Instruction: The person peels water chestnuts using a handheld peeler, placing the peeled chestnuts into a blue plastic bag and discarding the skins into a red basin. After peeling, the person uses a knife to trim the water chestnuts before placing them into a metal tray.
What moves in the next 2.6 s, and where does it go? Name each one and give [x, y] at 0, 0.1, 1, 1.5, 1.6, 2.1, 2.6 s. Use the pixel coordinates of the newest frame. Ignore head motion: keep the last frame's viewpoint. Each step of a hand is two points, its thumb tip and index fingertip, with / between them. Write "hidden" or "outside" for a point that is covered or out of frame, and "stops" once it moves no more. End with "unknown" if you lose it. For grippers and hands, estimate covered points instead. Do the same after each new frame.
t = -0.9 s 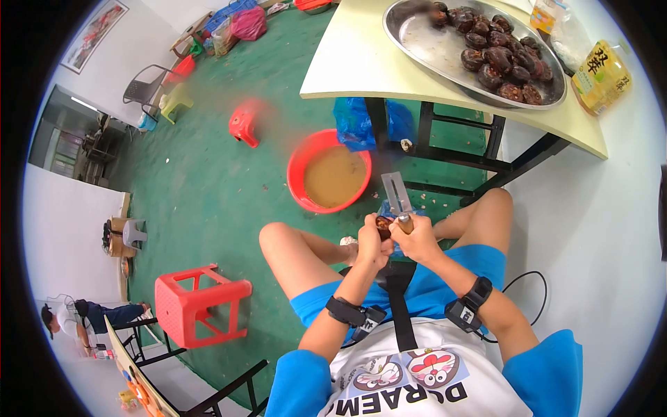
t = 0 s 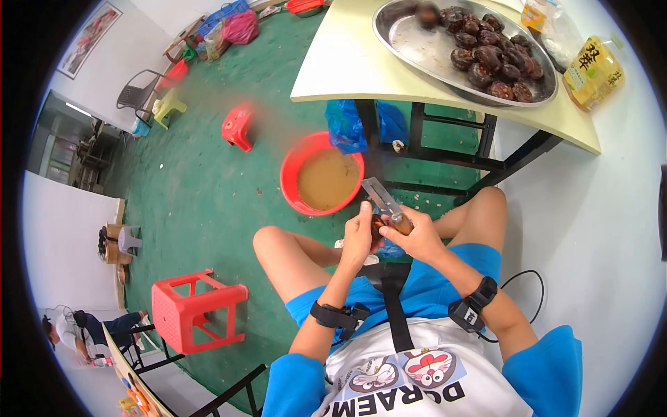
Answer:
metal peeler with wooden handle: [387, 205] [384, 204] [414, 188] [406, 193] [406, 195] [408, 201] [415, 200]
left hand: [366, 203]/[384, 219] [368, 204]/[382, 220] [365, 213]/[373, 205] [376, 224]/[378, 212] [377, 223]/[379, 213] [378, 221]/[382, 216] [385, 224]/[382, 211]
right hand: [384, 227]/[389, 220] [383, 230]/[390, 226] [399, 214]/[400, 214] [391, 225]/[390, 220] [391, 226]/[390, 221] [391, 228]/[390, 224] [397, 225]/[391, 214]

